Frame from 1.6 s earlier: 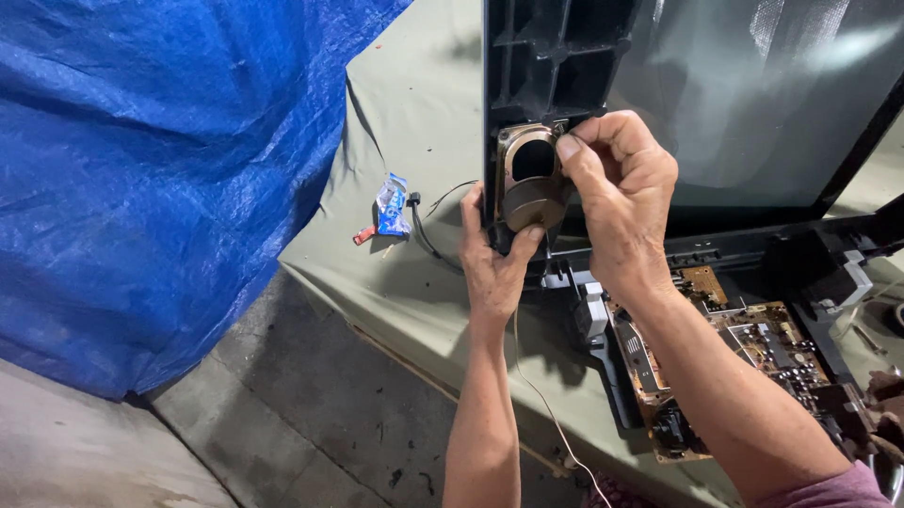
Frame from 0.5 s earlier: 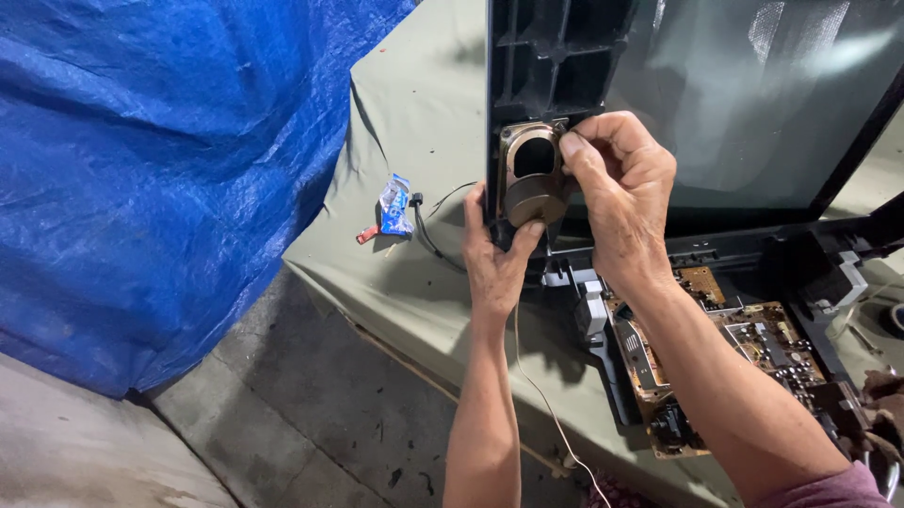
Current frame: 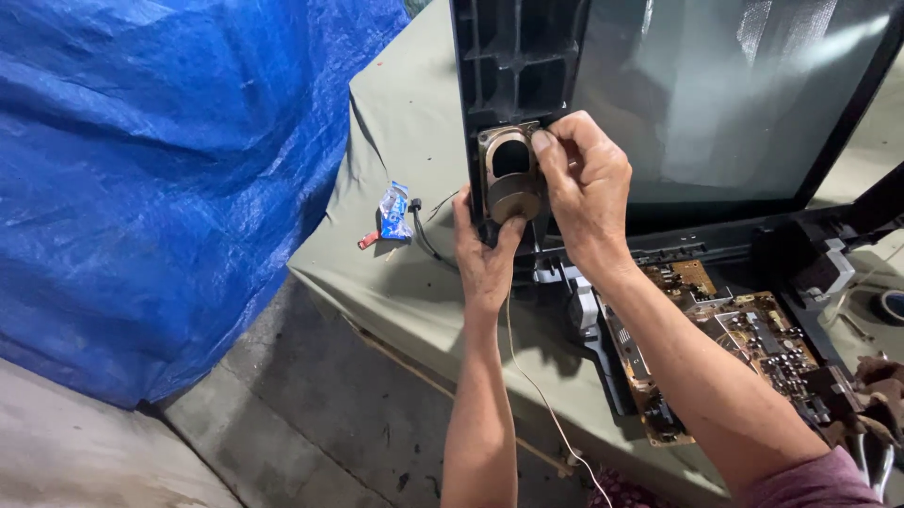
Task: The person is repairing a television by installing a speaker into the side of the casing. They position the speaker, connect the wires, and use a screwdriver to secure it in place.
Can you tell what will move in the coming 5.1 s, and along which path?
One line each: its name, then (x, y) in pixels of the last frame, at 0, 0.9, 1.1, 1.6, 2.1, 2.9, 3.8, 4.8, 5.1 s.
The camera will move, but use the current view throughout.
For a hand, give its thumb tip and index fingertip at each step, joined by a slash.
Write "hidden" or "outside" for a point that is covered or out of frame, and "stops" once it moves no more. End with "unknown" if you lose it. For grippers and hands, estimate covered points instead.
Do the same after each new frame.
left hand: (525, 215)/(478, 180) (524, 214)/(493, 182) (531, 213)/(497, 183) (527, 213)/(495, 183) (530, 211)/(470, 159) (535, 204)/(538, 143) (540, 201)/(535, 158) (538, 201)/(519, 157) (538, 202)/(519, 159)
right hand: (541, 136)/(542, 150) (546, 141)/(551, 145) (553, 137)/(551, 144) (547, 139)/(546, 151) (552, 130)/(547, 139) (547, 123)/(550, 129) (551, 127)/(552, 128) (547, 126)/(546, 135) (545, 127)/(545, 134)

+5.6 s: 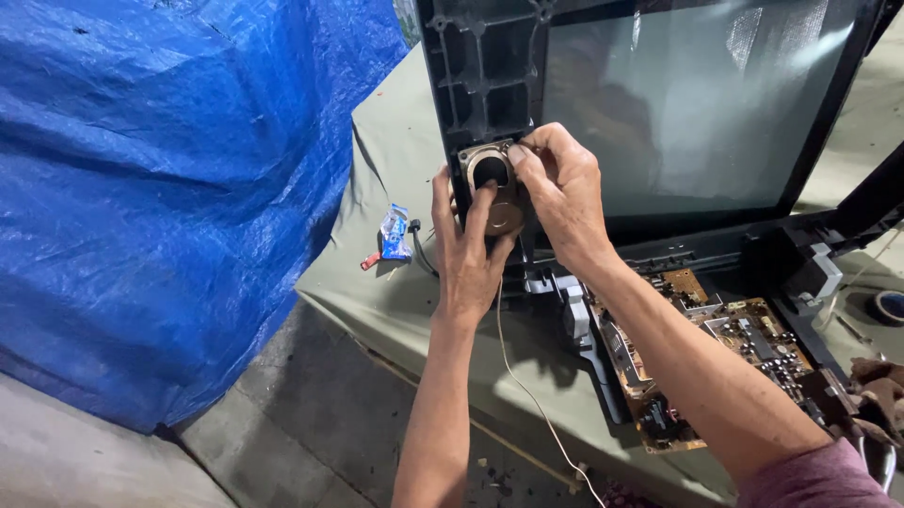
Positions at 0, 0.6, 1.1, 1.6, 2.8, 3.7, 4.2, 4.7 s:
small metal screw: hidden hidden (512, 147) (540, 168) hidden hidden hidden hidden
right hand: (517, 151)/(518, 157) (516, 147)/(516, 150) (516, 152)/(517, 156) (550, 176)/(548, 174) (518, 236)/(520, 237) (517, 239)/(519, 238) (521, 232)/(518, 237) (521, 228)/(516, 233)

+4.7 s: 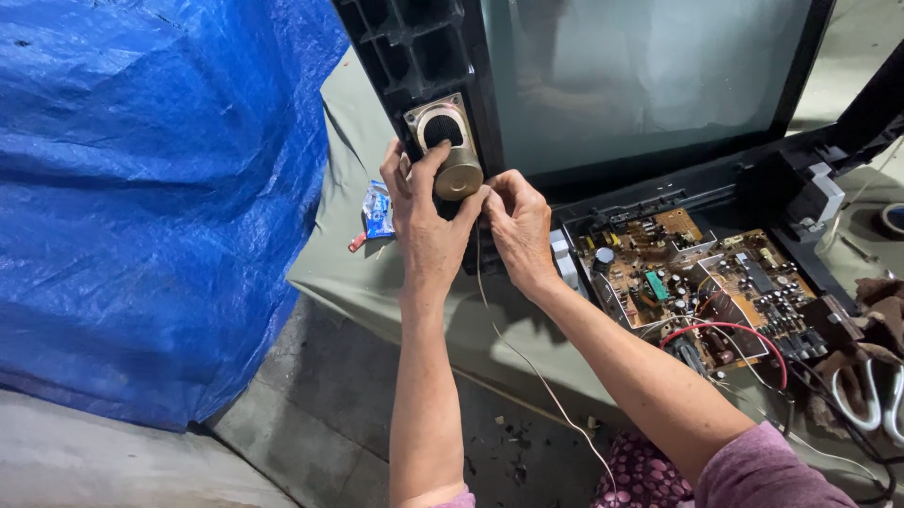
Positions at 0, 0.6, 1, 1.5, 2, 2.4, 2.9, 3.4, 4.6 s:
purple-handled screwdriver: hidden hidden hidden outside outside outside outside hidden (522, 294)
right hand: (487, 189)/(483, 195) (485, 197)/(482, 194) (487, 202)/(484, 199) (655, 227)/(656, 217) outside outside outside unknown

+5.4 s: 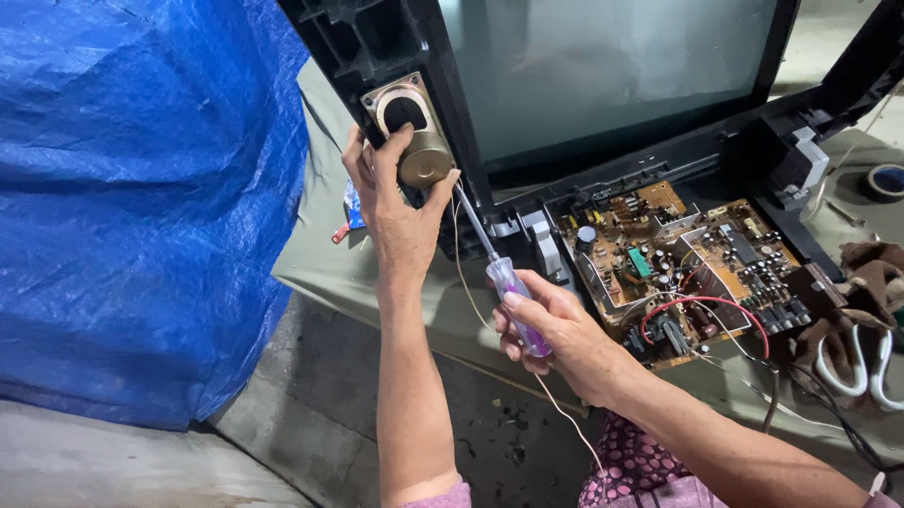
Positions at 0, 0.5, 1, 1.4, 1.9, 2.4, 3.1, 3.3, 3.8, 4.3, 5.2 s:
right hand: (504, 295)/(483, 285) (505, 297)/(482, 280) (504, 299)/(482, 286) (502, 300)/(481, 285) (506, 292)/(482, 278) (513, 284)/(484, 278) (498, 280)/(488, 278) (500, 281)/(492, 278) (497, 304)/(488, 306) (496, 298)/(486, 300) (497, 298)/(482, 290)

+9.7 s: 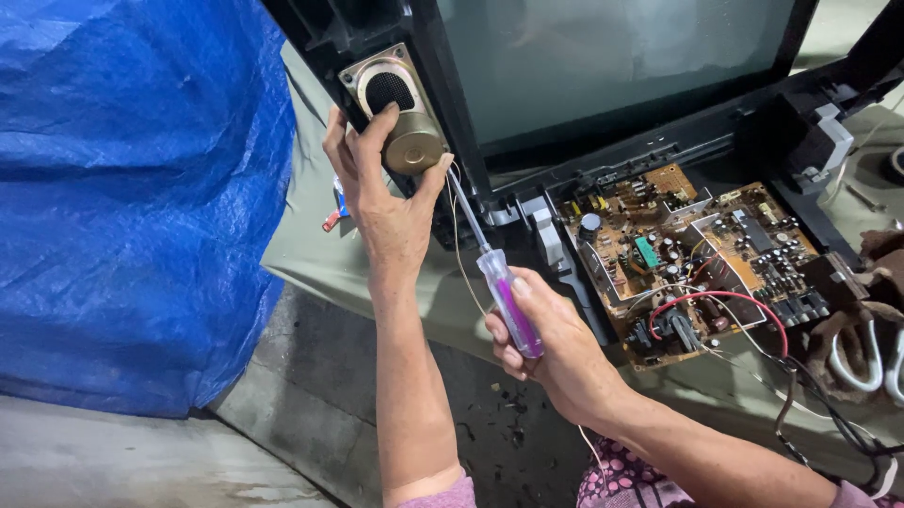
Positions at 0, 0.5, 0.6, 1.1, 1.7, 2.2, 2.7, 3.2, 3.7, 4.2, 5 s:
right hand: (513, 280)/(493, 293) (512, 271)/(498, 297) (508, 272)/(505, 295) (507, 273)/(462, 291) (507, 269)/(466, 290) (503, 273)/(461, 286) (507, 275)/(469, 293) (509, 286)/(488, 295) (505, 290)/(479, 302) (504, 283)/(463, 297) (491, 294)/(491, 302)

